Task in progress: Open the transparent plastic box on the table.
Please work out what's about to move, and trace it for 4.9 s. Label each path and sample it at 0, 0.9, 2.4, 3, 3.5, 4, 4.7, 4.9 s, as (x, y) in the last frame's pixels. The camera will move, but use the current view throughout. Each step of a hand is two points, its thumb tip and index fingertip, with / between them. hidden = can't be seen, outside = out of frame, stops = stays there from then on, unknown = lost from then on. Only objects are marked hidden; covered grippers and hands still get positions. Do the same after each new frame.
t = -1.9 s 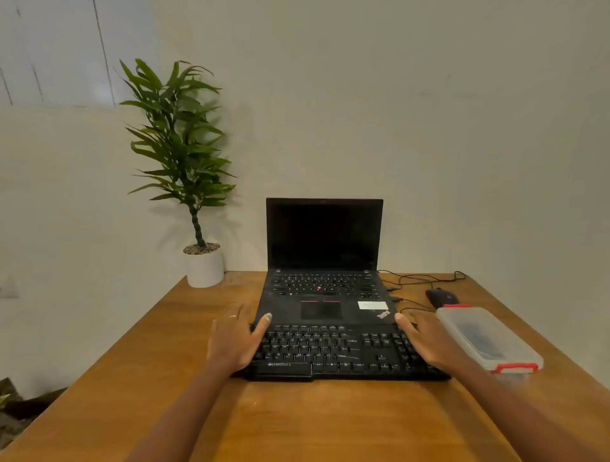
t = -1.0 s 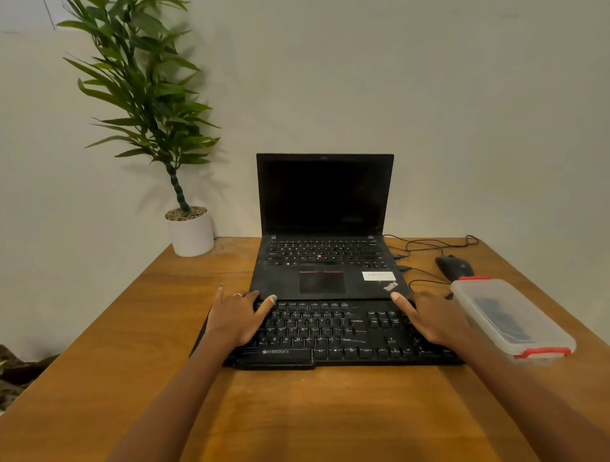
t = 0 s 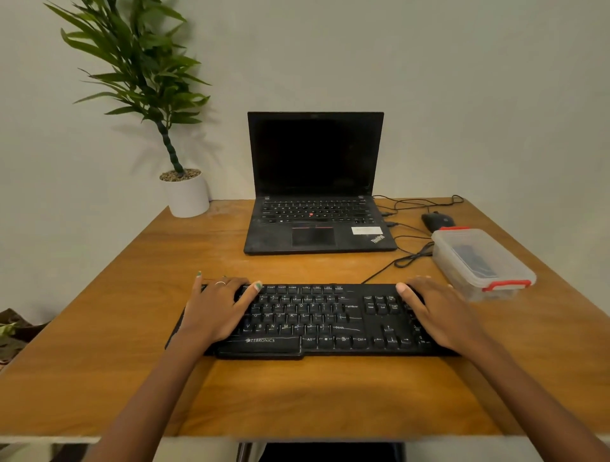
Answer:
black external keyboard: (312, 319) (304, 336) (305, 331) stops
clear plastic box with red latches: (479, 270) (465, 268) (514, 329) (519, 331) (516, 325) (517, 321) (513, 323) (505, 329)
clear plastic lid: (481, 255) (469, 250) (527, 315) (534, 317) (530, 312) (529, 308) (529, 306) (534, 298)
left hand: (257, 283)/(249, 277) (305, 290)/(294, 273) (493, 258)/(480, 277) (489, 249)/(483, 275) (506, 279)/(474, 250) (513, 276)/(460, 262) (508, 270)/(477, 279) (501, 267)/(476, 276)
right hand: (399, 284)/(402, 287) (464, 261)/(476, 249) (531, 367)/(538, 328) (528, 370)/(547, 331) (513, 341)/(557, 299) (515, 335)/(546, 297) (522, 331)/(542, 296) (527, 321)/(545, 293)

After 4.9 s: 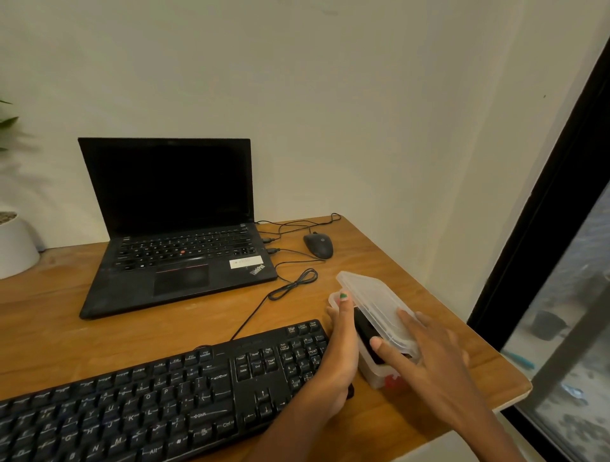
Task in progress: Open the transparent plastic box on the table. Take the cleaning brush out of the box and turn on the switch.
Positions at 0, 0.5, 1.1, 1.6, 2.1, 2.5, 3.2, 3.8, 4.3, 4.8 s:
clear plastic box with red latches: (373, 343) (382, 338) (383, 337) (371, 339) (365, 332) stops
clear plastic lid: (383, 312) (434, 310) (432, 324) (373, 325) stops
black cleaning brush: (368, 334) (368, 334) (368, 334) (373, 333) (376, 324) (286, 282) (209, 286) (209, 284) (223, 281) (213, 280)
left hand: (350, 290)/(344, 295) (344, 293)/(341, 303) (341, 296)/(345, 304) (332, 293)/(341, 295) (328, 302)/(338, 296) (281, 277)/(301, 278) (193, 269)/(204, 254) (200, 276)/(212, 264) (224, 278)/(234, 264) (191, 286)/(232, 265)
right hand: (374, 342)/(394, 303) (450, 310)/(436, 311) (444, 325)/(469, 314) (364, 315)/(368, 300) (357, 326)/(369, 282) (268, 290)/(274, 245) (205, 283)/(214, 251) (210, 281)/(211, 258) (228, 269)/(222, 270) (202, 290)/(212, 267)

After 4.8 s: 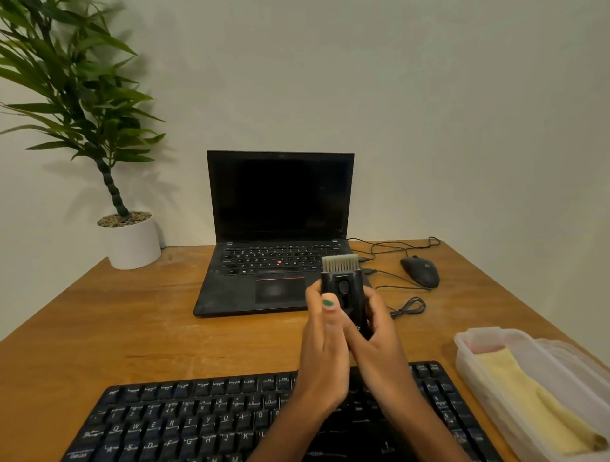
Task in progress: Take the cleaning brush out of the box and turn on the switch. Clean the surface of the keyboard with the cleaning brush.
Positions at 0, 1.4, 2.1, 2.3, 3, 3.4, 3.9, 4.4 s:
black cleaning brush: (345, 299) (424, 380) (409, 308) (420, 323) (414, 328) (408, 331) (415, 334) (429, 324)
left hand: (342, 305)/(356, 284) outside/(361, 325) (372, 448)/(352, 324) (376, 451)/(352, 331) stops
right hand: (334, 309)/(337, 283) (405, 381)/(423, 366) (413, 297)/(429, 288) (417, 296)/(426, 288) (396, 310)/(402, 319) (388, 312)/(395, 323) (395, 310)/(401, 322) (409, 304)/(413, 316)

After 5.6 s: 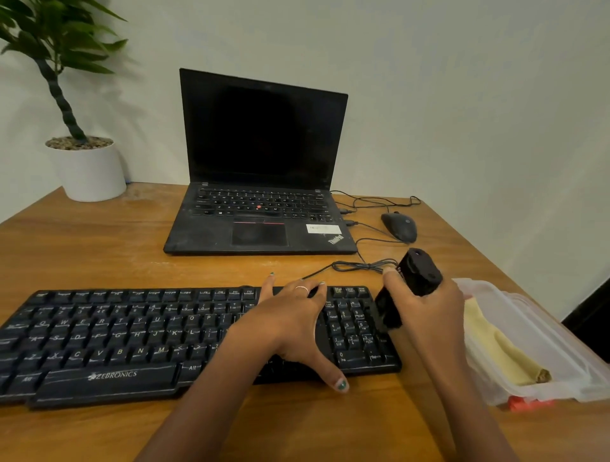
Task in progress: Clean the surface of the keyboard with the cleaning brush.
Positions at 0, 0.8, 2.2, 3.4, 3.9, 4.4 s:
black cleaning brush: (405, 290) (418, 308) (418, 319) (403, 321) (402, 317) (392, 326)
right hand: (384, 269)/(393, 284) (406, 293)/(420, 262) (399, 300)/(418, 273) (382, 297)/(399, 275) (383, 300)/(402, 272) (373, 301)/(387, 278)

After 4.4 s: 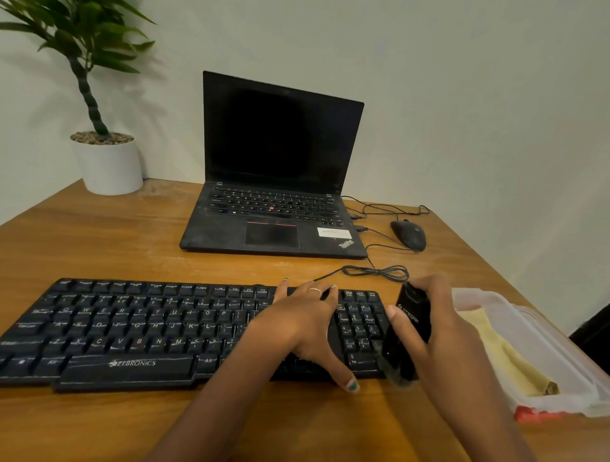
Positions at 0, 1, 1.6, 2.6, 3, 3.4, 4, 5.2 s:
black cleaning brush: (405, 331) (402, 321) (398, 311) (391, 304) (396, 303) (394, 289) (387, 285) (370, 281)
right hand: (387, 305)/(402, 283) (384, 295)/(402, 272) (382, 285)/(397, 265) (374, 279)/(390, 259) (379, 276)/(395, 257) (376, 267)/(393, 243) (370, 262)/(385, 240) (348, 260)/(360, 238)

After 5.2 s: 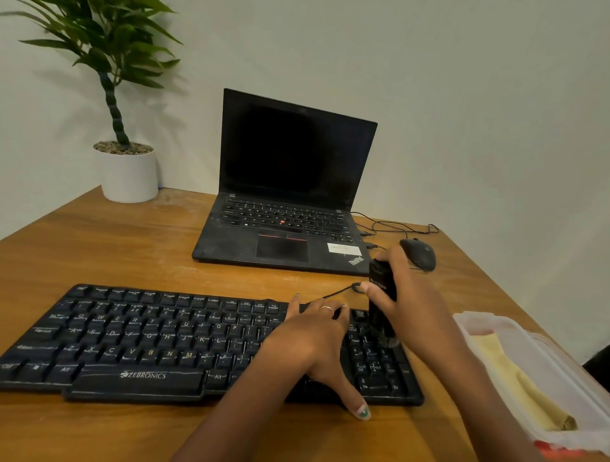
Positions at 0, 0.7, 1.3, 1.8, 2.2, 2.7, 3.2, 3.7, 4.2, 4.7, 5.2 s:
black cleaning brush: (383, 301) (383, 293) (389, 304) (394, 297) (400, 309) (406, 333) (411, 326) (409, 339) (406, 356) (406, 335) (397, 342)
right hand: (361, 278)/(374, 257) (364, 266)/(377, 247) (368, 276)/(382, 256) (380, 274)/(399, 251) (379, 293)/(397, 266) (384, 307)/(401, 282) (387, 300)/(406, 277) (387, 322)/(409, 294) (384, 325)/(402, 300) (385, 315)/(411, 290) (373, 317)/(392, 285)

